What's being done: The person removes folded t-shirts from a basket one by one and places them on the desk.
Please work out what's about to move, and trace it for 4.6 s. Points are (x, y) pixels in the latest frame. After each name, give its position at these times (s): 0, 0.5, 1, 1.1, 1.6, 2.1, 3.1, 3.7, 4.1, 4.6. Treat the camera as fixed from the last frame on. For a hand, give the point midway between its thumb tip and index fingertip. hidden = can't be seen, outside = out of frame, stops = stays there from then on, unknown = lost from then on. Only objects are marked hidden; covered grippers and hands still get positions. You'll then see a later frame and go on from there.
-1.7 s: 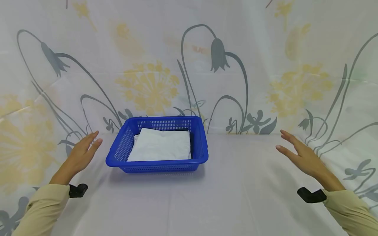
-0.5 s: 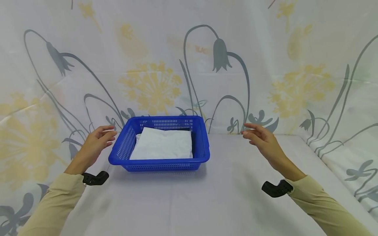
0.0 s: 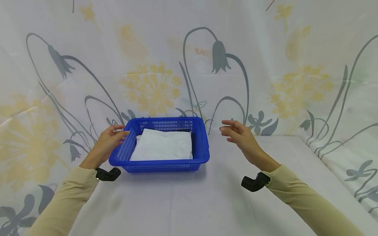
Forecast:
left hand: (130, 129) (136, 130) (142, 135) (142, 136) (144, 140) (144, 144) (146, 144) (145, 143) (145, 141) (146, 138)
right hand: (223, 126) (207, 128) (192, 135) (189, 136) (184, 139) (185, 143) stops

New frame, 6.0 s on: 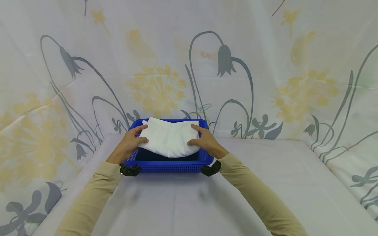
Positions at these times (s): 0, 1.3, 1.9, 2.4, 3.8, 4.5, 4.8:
folded white t-shirt: (169, 138) (194, 128) (214, 128) (230, 127) (259, 142) (257, 150) (258, 152)
left hand: (150, 133) (170, 125) (188, 127) (203, 127) (236, 141) (236, 150) (237, 152)
right hand: (191, 133) (219, 122) (239, 122) (257, 123) (283, 136) (279, 143) (279, 145)

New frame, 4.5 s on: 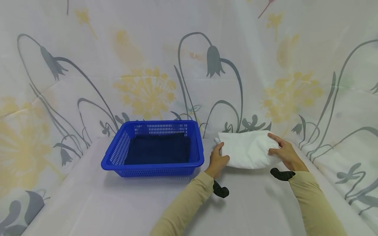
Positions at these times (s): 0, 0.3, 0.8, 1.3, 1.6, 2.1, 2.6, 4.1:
left hand: (226, 150) (228, 152) (227, 156) (225, 158) (224, 158) (227, 156) (234, 159) (191, 141)
right hand: (268, 143) (269, 144) (269, 151) (271, 155) (271, 156) (276, 150) (275, 142) (226, 134)

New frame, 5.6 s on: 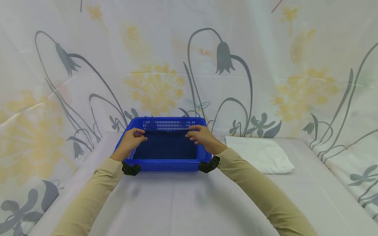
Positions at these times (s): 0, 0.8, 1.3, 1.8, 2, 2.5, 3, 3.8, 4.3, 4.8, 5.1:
folded navy blue t-shirt: (166, 146) (166, 146) (166, 146) (165, 145) (165, 146) (165, 146) (166, 145) (166, 144) (167, 142) (169, 140) (172, 138)
left hand: (148, 135) (145, 142) (146, 145) (148, 147) (147, 147) (148, 145) (148, 145) (149, 141) (150, 137) (151, 133) (151, 132)
right hand: (189, 132) (186, 138) (186, 142) (185, 144) (185, 145) (185, 145) (184, 142) (184, 135) (186, 132) (189, 128) (192, 126)

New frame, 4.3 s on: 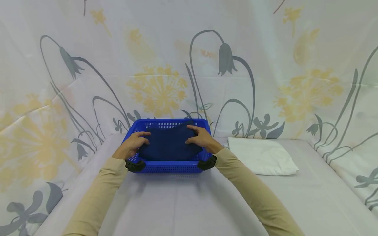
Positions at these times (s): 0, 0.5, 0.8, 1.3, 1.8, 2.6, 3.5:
folded navy blue t-shirt: (169, 144) (171, 142) (174, 140) (180, 136) (192, 136) (225, 146) (259, 167)
left hand: (152, 138) (153, 135) (153, 133) (156, 129) (165, 130) (194, 141) (225, 160)
right hand: (188, 133) (191, 130) (194, 128) (204, 125) (219, 127) (253, 139) (289, 161)

